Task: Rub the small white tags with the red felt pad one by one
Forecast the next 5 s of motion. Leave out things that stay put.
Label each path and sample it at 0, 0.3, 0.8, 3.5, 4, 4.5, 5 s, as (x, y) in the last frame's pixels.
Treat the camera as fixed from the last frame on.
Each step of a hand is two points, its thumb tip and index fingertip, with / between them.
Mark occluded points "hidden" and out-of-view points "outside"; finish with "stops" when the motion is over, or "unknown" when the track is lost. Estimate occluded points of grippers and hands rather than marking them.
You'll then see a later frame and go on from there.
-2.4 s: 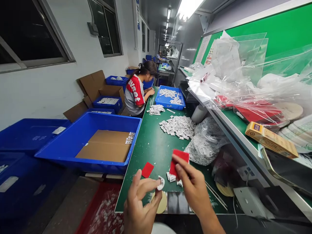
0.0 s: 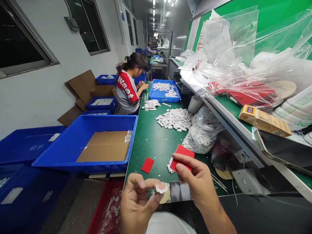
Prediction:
red felt pad with grey back: (182, 159) (180, 160) (176, 166) (167, 178) (177, 170) (172, 165) (196, 163)
small white tag: (161, 189) (158, 184) (159, 182) (154, 183) (155, 199) (164, 201) (183, 179)
left hand: (162, 184)/(142, 187) (157, 182)/(145, 177) (159, 179)/(146, 175) (153, 189)/(150, 210) (150, 203)/outside (160, 210)/(159, 232) (178, 177)/(167, 187)
right hand: (175, 163)/(172, 155) (177, 169)/(170, 160) (179, 171)/(168, 168) (173, 187)/(161, 183) (170, 173)/(163, 162) (174, 172)/(164, 164) (194, 164)/(187, 161)

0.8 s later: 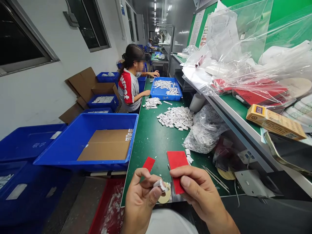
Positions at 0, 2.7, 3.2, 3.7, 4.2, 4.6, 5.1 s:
red felt pad with grey back: (179, 171) (169, 184) (179, 175) (174, 169) (198, 166) (221, 185) (202, 190)
small white tag: (160, 187) (155, 188) (156, 205) (165, 208) (185, 184) (190, 117) hidden
left hand: (160, 185)/(147, 179) (154, 195)/(151, 218) (151, 209)/outside (162, 218)/outside (180, 181)/(169, 192) (197, 117)/(194, 115) (189, 153)/(186, 149)
right hand: (182, 177)/(170, 173) (176, 195)/(162, 190) (172, 177)/(165, 165) (177, 178)/(166, 168) (197, 167)/(189, 164) (221, 181)/(212, 178) unknown

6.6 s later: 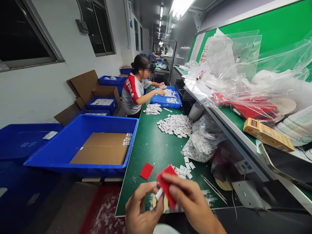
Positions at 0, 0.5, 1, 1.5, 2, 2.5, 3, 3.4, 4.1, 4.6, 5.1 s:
red felt pad with grey back: (169, 185) (180, 165) (178, 178) (183, 177) (175, 195) (182, 163) (190, 171) (188, 187) (206, 172) (222, 189) (220, 185)
small white tag: (159, 193) (160, 192) (164, 200) (163, 191) (162, 201) (162, 213) (166, 193) (168, 196) (183, 190) (205, 130) hidden
left hand: (160, 192)/(154, 184) (160, 194)/(156, 191) (163, 197)/(158, 195) (157, 199)/(161, 199) unknown
right hand: (175, 185)/(168, 173) (174, 178)/(166, 171) (172, 172)/(164, 171) (187, 188)/(170, 184) (186, 221)/(166, 199) (176, 166)/(168, 161) (188, 177)/(179, 172) (180, 185)/(174, 175) (206, 173)/(193, 166) (224, 192)/(210, 192) (219, 188)/(212, 185)

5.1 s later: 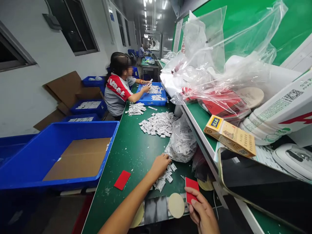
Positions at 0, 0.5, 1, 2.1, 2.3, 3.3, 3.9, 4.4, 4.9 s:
red felt pad with grey back: (192, 190) (169, 194) (131, 185) (117, 197) (107, 212) (130, 198) outside outside (111, 198)
small white tag: hidden (142, 170) hidden outside (71, 232) outside outside (87, 230) outside
left hand: (173, 164)/(172, 159) (144, 168)/(145, 164) unknown
right hand: (189, 195)/(185, 191) (165, 199)/(163, 186) (125, 200)/(123, 188) (113, 201)/(113, 188) (105, 216)/(102, 203) (125, 207)/(127, 188) outside outside (97, 210)/(96, 199)

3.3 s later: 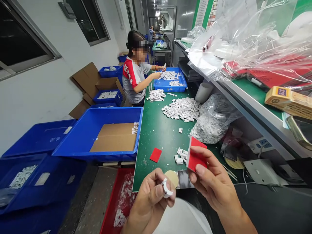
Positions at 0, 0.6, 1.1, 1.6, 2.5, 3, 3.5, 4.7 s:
red felt pad with grey back: (197, 156) (171, 217) (177, 209) (181, 156) (191, 174) (187, 155) (192, 158) hidden
small white tag: (166, 189) (169, 178) (167, 175) (170, 191) (160, 181) (162, 166) (167, 164) hidden
left hand: (162, 188)/(164, 184) (168, 185)/(168, 187) (167, 182)/(167, 186) (169, 197)/(165, 203) (155, 173)/(160, 171) (158, 169)/(157, 165) (164, 163)/(168, 166) (186, 126)/(182, 124)
right hand: (198, 161)/(189, 151) (186, 221)/(162, 208) (186, 211)/(157, 218) (175, 161)/(165, 156) (187, 175)/(170, 171) (183, 158)/(174, 153) (191, 171)/(182, 160) unknown

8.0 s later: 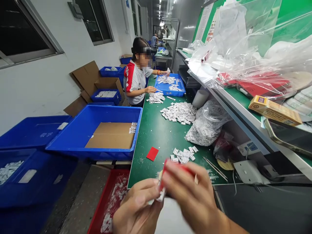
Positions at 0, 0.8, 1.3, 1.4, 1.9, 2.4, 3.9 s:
red felt pad with grey back: (176, 174) (190, 192) (180, 169) (186, 152) (193, 164) (192, 150) (208, 190)
small white tag: (161, 189) (163, 187) (172, 186) (171, 193) (166, 176) (168, 186) (172, 181)
left hand: (160, 193)/(143, 189) (162, 186)/(156, 182) (165, 190)/(162, 184) (167, 191)/(164, 187) (158, 189)/(164, 189) (157, 195)/(165, 199) (162, 196)/(172, 197)
right hand: (183, 180)/(168, 167) (189, 192)/(173, 179) (186, 171)/(171, 163) (189, 167)/(175, 158) (198, 181)/(190, 157) (192, 165)/(185, 150) (199, 202)/(197, 185)

